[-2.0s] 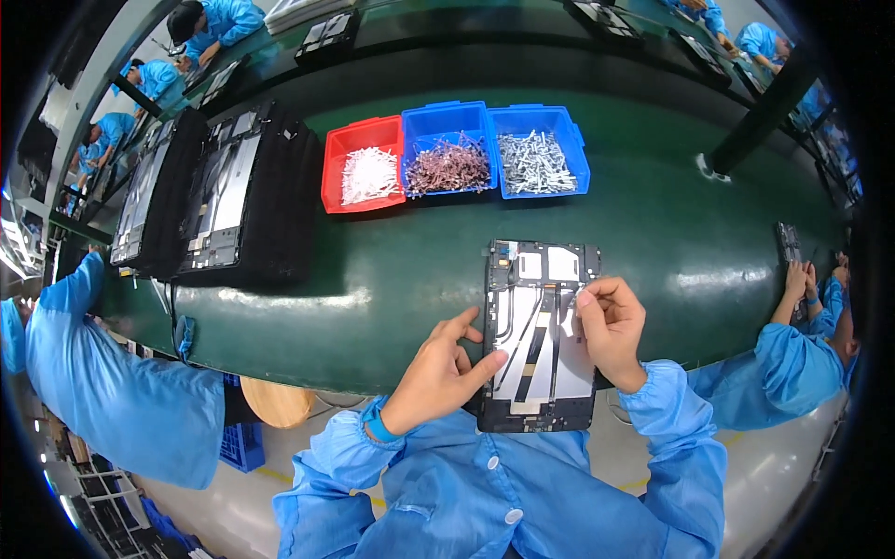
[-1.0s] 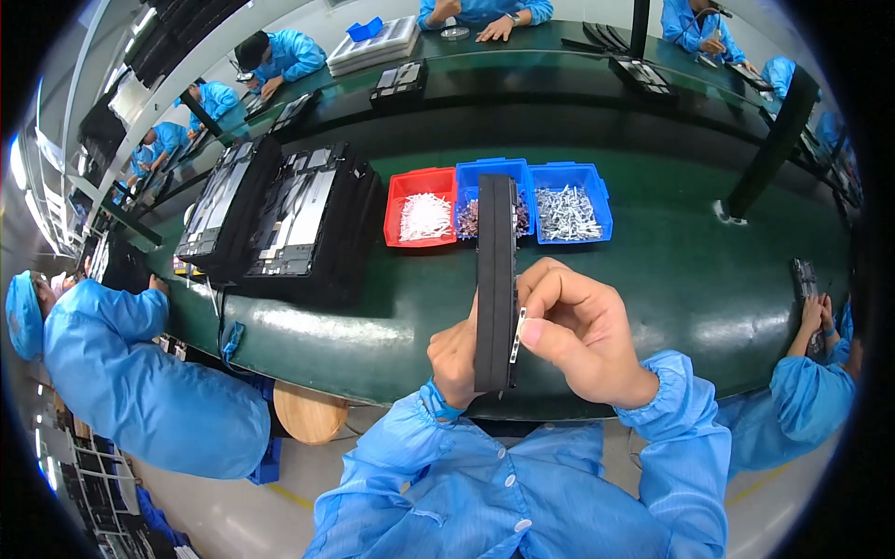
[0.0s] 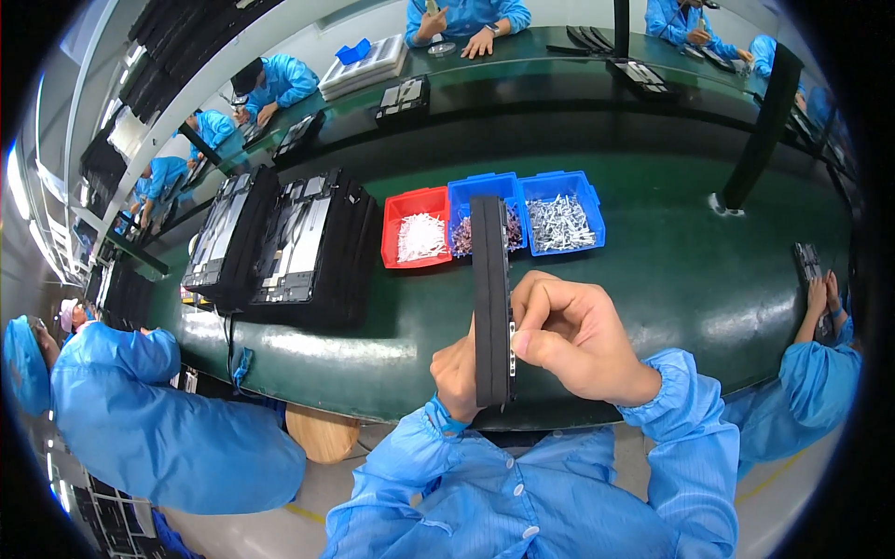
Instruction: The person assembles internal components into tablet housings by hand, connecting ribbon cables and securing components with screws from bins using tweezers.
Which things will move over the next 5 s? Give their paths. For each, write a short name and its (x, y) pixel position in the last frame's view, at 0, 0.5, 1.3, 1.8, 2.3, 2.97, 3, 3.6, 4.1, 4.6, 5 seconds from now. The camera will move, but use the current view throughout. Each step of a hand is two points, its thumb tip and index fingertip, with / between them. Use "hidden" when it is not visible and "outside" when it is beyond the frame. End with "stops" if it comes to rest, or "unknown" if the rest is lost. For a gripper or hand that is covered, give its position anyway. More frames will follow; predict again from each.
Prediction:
black tablet housing with silver panel: (491, 300) (494, 301) (497, 296) (500, 314) (421, 262) (287, 218) (288, 218) (288, 229) stops
left hand: (511, 352)/(500, 337) (503, 340)/(487, 301) (504, 346)/(488, 301) (380, 316)/(445, 309) (362, 336)/(388, 345) (245, 264)/(251, 307) (245, 265)/(251, 308) (274, 286)/(279, 312) (326, 243)/(311, 225) (414, 267)/(416, 255) (468, 263)/(464, 250)
right hand: (517, 347)/(527, 348) (520, 333)/(524, 326) (520, 370)/(530, 317) (548, 293)/(527, 284) (550, 293)/(521, 290) (542, 326)/(530, 334) (542, 326)/(530, 335) (543, 326)/(534, 338) (551, 319)/(545, 331) (539, 329)/(536, 336) (538, 332)/(536, 340)

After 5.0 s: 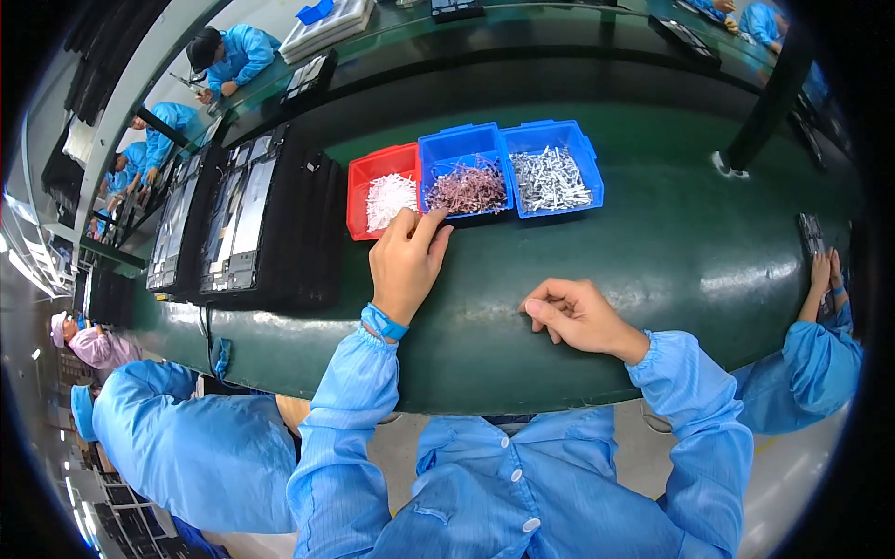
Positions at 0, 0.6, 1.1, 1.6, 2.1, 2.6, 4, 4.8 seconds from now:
thin pink wire component: hidden (436, 218) (426, 215) (530, 283) (537, 289) (535, 291) (528, 276) (522, 272)
left hand: (446, 229)/(439, 215) (435, 218)/(430, 214) (421, 218)/(417, 211) (521, 286)/(528, 274) (528, 296)/(533, 277) (526, 295)/(532, 284) (509, 273)/(509, 267) (503, 267)/(505, 263)
right hand: (529, 306)/(527, 313) (530, 309)/(529, 316) (532, 308)/(528, 313) (537, 292)/(537, 283) (543, 296)/(543, 292) (541, 298)/(543, 292) (617, 169)/(620, 154) (614, 171)/(619, 151)

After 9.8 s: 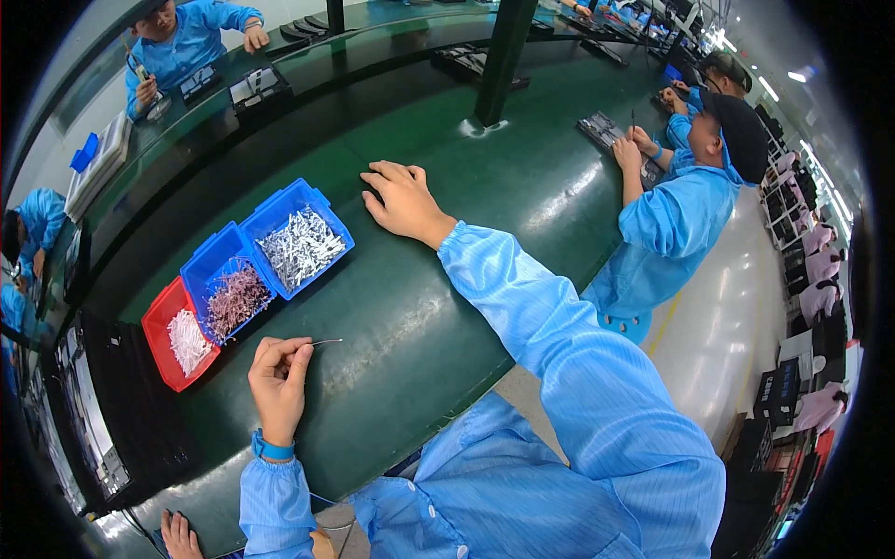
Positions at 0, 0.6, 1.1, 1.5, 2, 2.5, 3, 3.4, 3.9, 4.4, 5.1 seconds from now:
black tablet housing with silver panel: (473, 66) (473, 66) (473, 66) (473, 66) (445, 73) (398, 103) (438, 340) (413, 372) (389, 405) stops
thin pink wire component: (327, 341) (327, 342) (331, 341) (330, 338) (335, 340) (330, 334) (395, 379) (431, 363) (395, 407) (342, 423) (325, 393)
left hand: (309, 349)/(307, 342) (308, 348)/(306, 342) (311, 349)/(309, 342) (310, 347)/(307, 340) (318, 349)/(313, 342) (310, 343)/(307, 335) (384, 387)/(380, 374) (421, 373)/(414, 363) (379, 420)/(373, 411) (340, 430)/(332, 422) (320, 402)/(320, 396)
right hand: (369, 195)/(367, 176) (368, 195)/(367, 175) (371, 195)/(370, 175) (386, 156)/(391, 137) (448, 85)/(461, 96) (404, 122)/(399, 132) (463, 423)/(450, 447) (498, 291)/(497, 269) (421, 368)/(424, 311) (362, 435)/(346, 420) (343, 392)/(344, 384)

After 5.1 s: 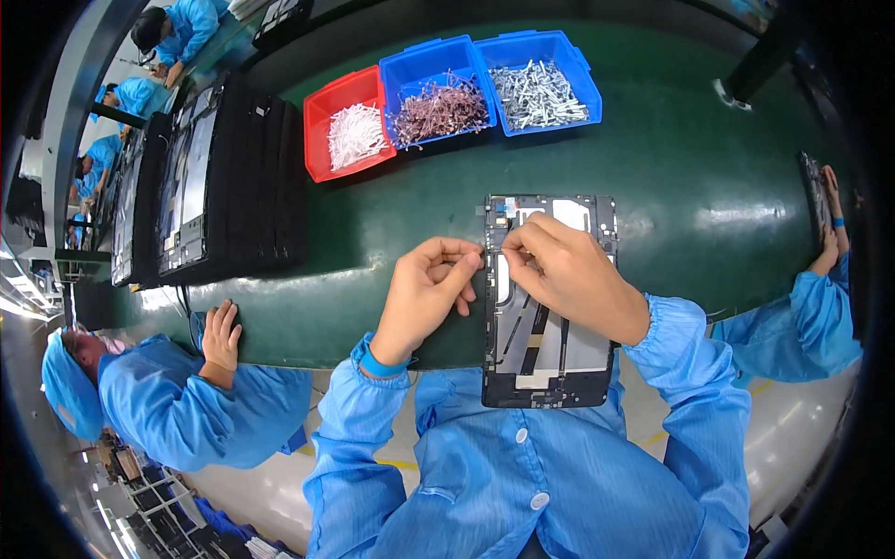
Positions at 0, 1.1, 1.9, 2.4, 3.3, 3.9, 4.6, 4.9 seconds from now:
small silver button strip: hidden hidden hidden hidden (493, 211) (493, 226) (590, 271) (599, 249)
left hand: (477, 258)/(477, 252) (476, 257)/(472, 257) (488, 253)/(476, 250) (489, 247)/(476, 249) (496, 232)/(496, 235) (449, 197)/(459, 211) (532, 310)/(534, 294) (534, 305)/(539, 294)
right hand: (514, 260)/(521, 253) (509, 267)/(523, 258) (522, 260)/(525, 253) (528, 115)/(527, 108) (503, 215)/(502, 215) (505, 233)/(505, 227) (593, 273)/(600, 273) (609, 247)/(611, 245)

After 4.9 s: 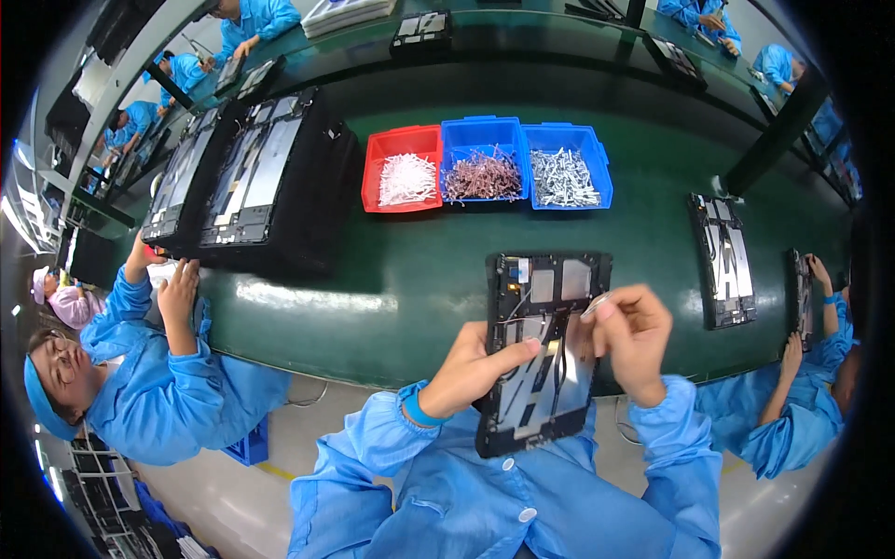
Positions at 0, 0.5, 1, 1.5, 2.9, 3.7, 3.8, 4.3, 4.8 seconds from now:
black tablet housing with silver panel: (543, 352) (481, 257) (475, 251) (477, 254) (486, 257) (445, 267) (441, 262) (365, 177) (238, 160)
small silver button strip: (594, 306) (521, 322) (508, 311) (511, 314) (526, 317) hidden hidden hidden hidden
left hand: (536, 346)/(539, 341) (477, 304)/(468, 264) (481, 303)/(466, 264) (481, 302)/(466, 263) (490, 301)/(470, 261) (402, 269)/(417, 249) (343, 253)/(400, 242) (289, 269)/(316, 249) (198, 206)/(210, 225)
right hand: (603, 305)/(604, 304) (530, 320)/(534, 315) (516, 311)/(523, 309) (519, 313)/(529, 316) (528, 295)/(528, 280) (528, 274)/(500, 244) (519, 251)/(493, 241) (512, 253)/(487, 230) (534, 289)/(525, 285)

